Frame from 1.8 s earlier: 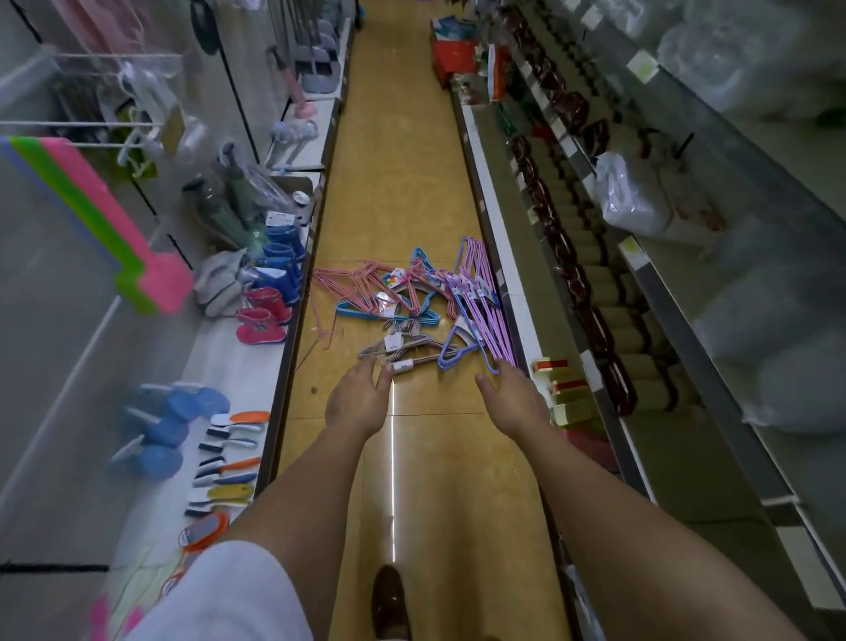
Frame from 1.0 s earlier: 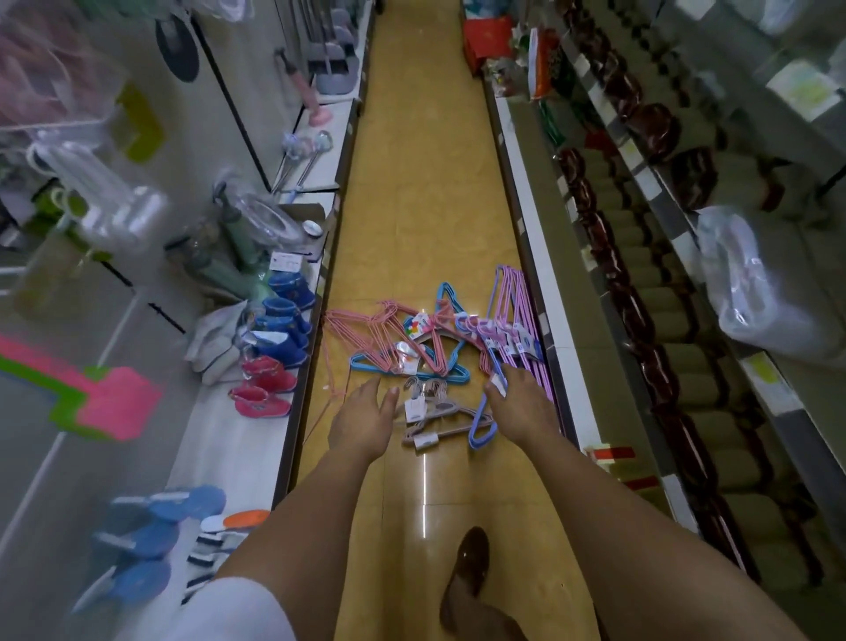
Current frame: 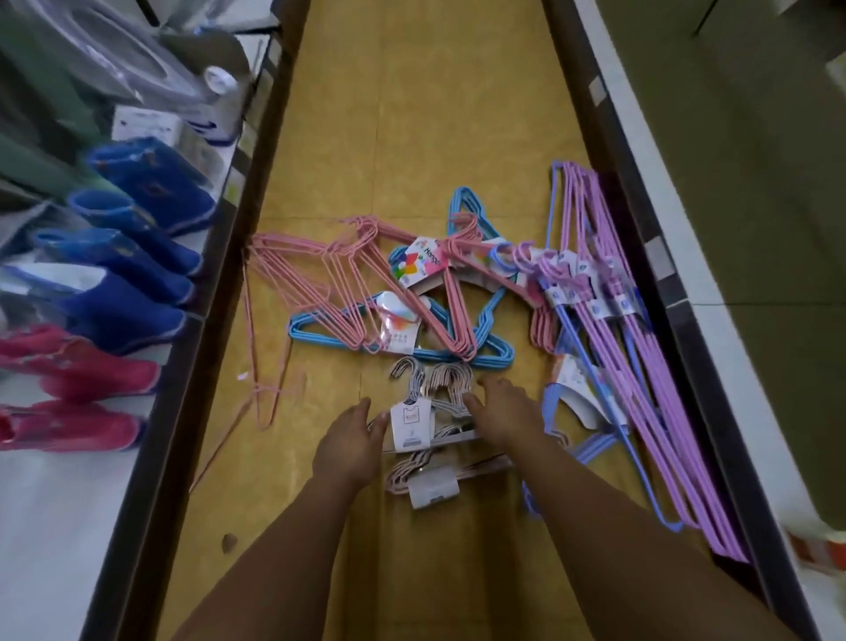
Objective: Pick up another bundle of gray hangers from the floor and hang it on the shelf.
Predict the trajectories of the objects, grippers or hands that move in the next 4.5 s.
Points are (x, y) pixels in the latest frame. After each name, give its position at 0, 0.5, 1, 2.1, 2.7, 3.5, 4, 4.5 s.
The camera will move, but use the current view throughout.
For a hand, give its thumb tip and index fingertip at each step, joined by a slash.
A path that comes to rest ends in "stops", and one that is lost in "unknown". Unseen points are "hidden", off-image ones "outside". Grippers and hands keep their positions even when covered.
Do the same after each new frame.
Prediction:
bundle of gray hangers: (414, 427) (416, 426) (432, 439) (398, 437) (404, 439) (407, 425) (374, 344) hidden
left hand: (383, 409)/(365, 393) (392, 409)/(383, 391) (405, 420)/(395, 422) (414, 415)/(393, 422) (401, 456)/(388, 428) (406, 434)/(389, 399) (301, 306)/(305, 320) unknown
right hand: (465, 390)/(480, 378) (451, 404)/(468, 395) (469, 429)/(478, 399) (441, 415)/(443, 401) (443, 416)/(439, 401) (453, 407)/(451, 392) (483, 299)/(472, 290) unknown

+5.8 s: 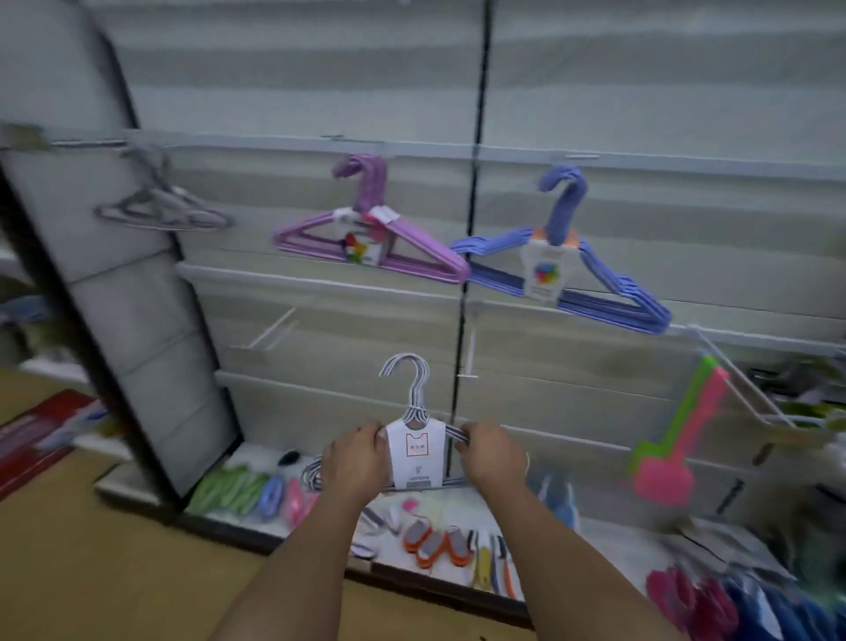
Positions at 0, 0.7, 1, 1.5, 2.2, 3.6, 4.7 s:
bundle of gray hangers: (416, 452) (224, 418) (204, 396) (151, 347) (124, 277) (147, 215) (162, 216)
left hand: (379, 427)/(381, 429) (176, 400)/(182, 411) (158, 378)/(165, 388) (100, 329)/(109, 338) (68, 263)/(85, 260) (111, 201)/(116, 186) (133, 232)/(117, 200)
right hand: (458, 438)/(461, 435) (267, 400)/(262, 398) (227, 369)/(237, 372) (172, 324)/(181, 331) (135, 257)/(148, 265) (152, 201)/(166, 206) (197, 237)/(210, 212)

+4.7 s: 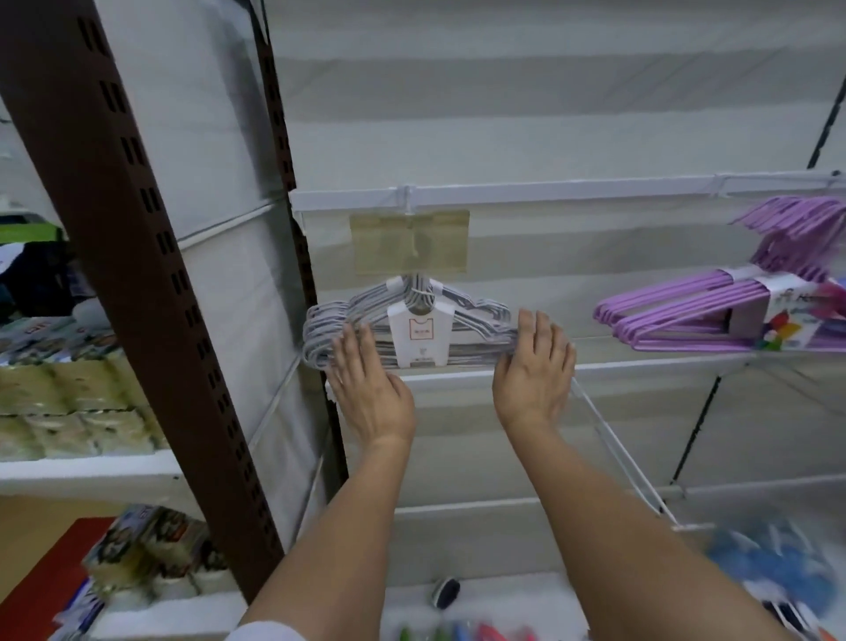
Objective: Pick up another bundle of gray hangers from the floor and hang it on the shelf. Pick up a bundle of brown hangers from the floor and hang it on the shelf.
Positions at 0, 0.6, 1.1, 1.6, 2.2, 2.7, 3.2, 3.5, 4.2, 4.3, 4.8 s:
left hand: (380, 373)/(352, 322) (526, 459)/(516, 439) outside outside outside outside outside outside outside outside outside
right hand: (507, 360)/(526, 315) (699, 500)/(711, 467) outside unknown

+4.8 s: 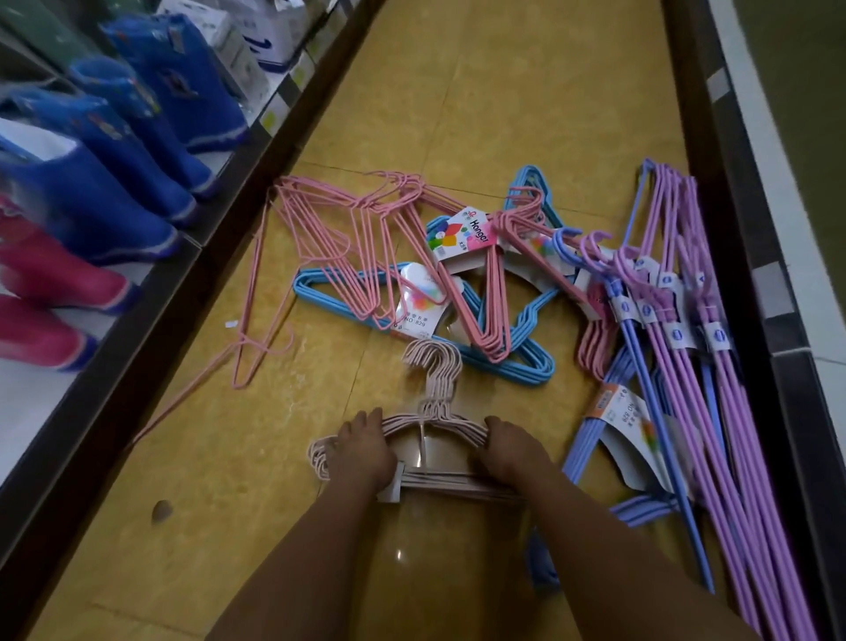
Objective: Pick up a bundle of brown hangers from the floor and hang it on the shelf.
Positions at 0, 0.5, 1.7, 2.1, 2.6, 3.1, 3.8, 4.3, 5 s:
bundle of brown hangers: (432, 445) (419, 463) (302, 396) hidden hidden hidden hidden hidden hidden
left hand: (380, 442)/(376, 404) (366, 457)/(360, 445) (172, 430)/(207, 352) unknown
right hand: (476, 446)/(486, 428) (466, 453)/(463, 441) (396, 363)/(388, 283) unknown

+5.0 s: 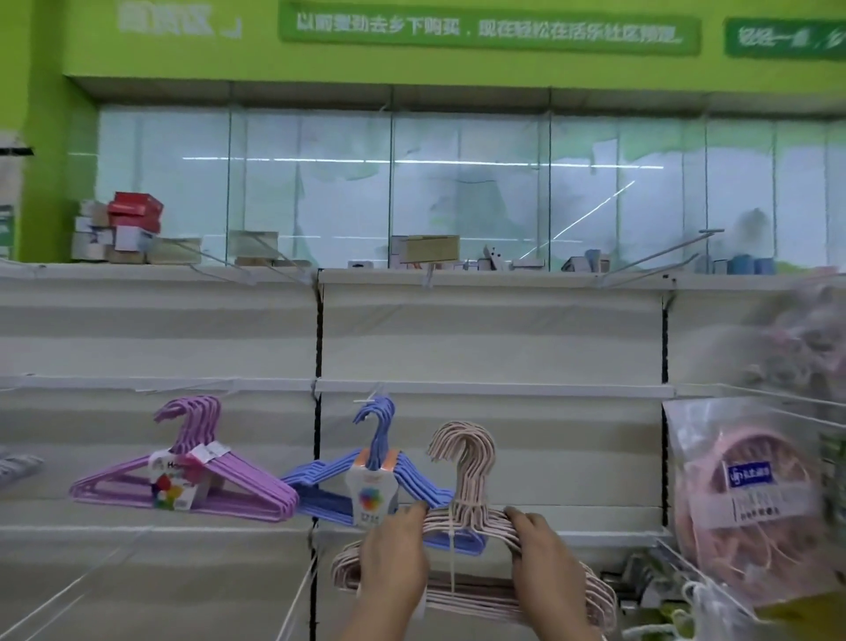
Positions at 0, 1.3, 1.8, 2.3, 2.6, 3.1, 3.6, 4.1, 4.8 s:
bundle of brown hangers: (469, 547) (512, 384) (478, 354) (451, 333) (437, 331) (418, 329) (422, 330) (406, 329) (411, 331)
left hand: (403, 537)/(427, 498) (457, 376)/(472, 350) (426, 342)/(442, 322) (404, 318)/(422, 302) (390, 315)/(408, 297) (381, 312)/(395, 297) (433, 280)/(432, 268) (428, 275)/(426, 274) (431, 275)/(415, 278)
right hand: (514, 538)/(499, 493) (557, 378)/(545, 358) (519, 347)/(508, 332) (488, 329)/(480, 321) (474, 330)/(466, 320) (451, 334)/(448, 314) (461, 337)/(453, 313) (444, 338)/(437, 317) (443, 340)/(435, 325)

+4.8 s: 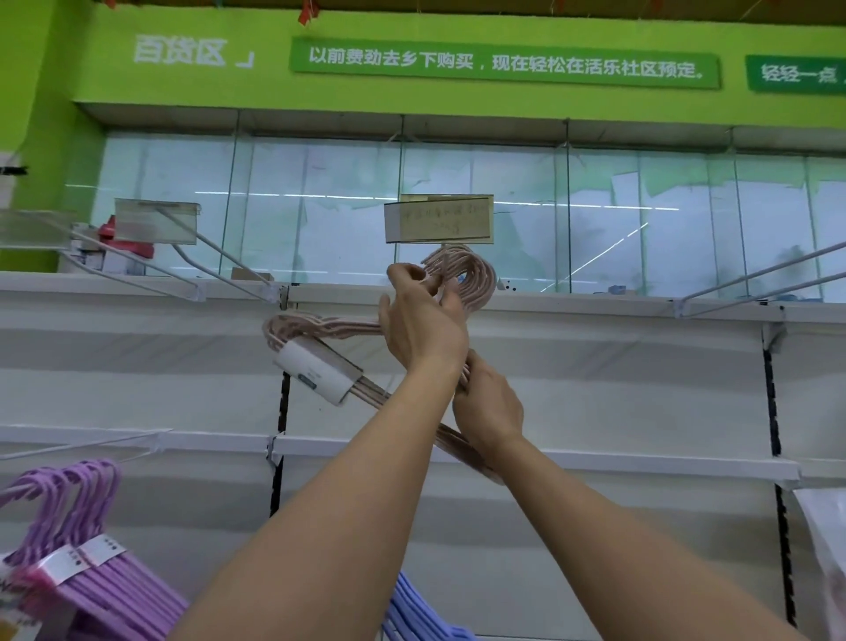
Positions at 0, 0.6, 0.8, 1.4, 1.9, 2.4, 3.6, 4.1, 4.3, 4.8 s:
bundle of brown hangers: (412, 366) (421, 374) (417, 384) (442, 386) (431, 384) (458, 383) (425, 382) (437, 385) (437, 385) (448, 382)
left hand: (449, 274)/(422, 278) (453, 306)/(439, 267) (447, 305)/(434, 264) (426, 307)/(404, 270) (428, 297)/(430, 279) (430, 278)/(438, 282) (421, 313)/(398, 292) (425, 358)/(411, 353) (423, 356)/(409, 358) (429, 361)/(414, 357)
right hand: (465, 383)/(451, 359) (475, 378)/(458, 352) (469, 385)/(450, 365) (492, 373)/(465, 346) (433, 303)/(444, 303) (448, 309)/(449, 293) (429, 343)/(464, 313) (471, 366)/(477, 368) (468, 364)/(473, 371) (475, 364)/(491, 362)

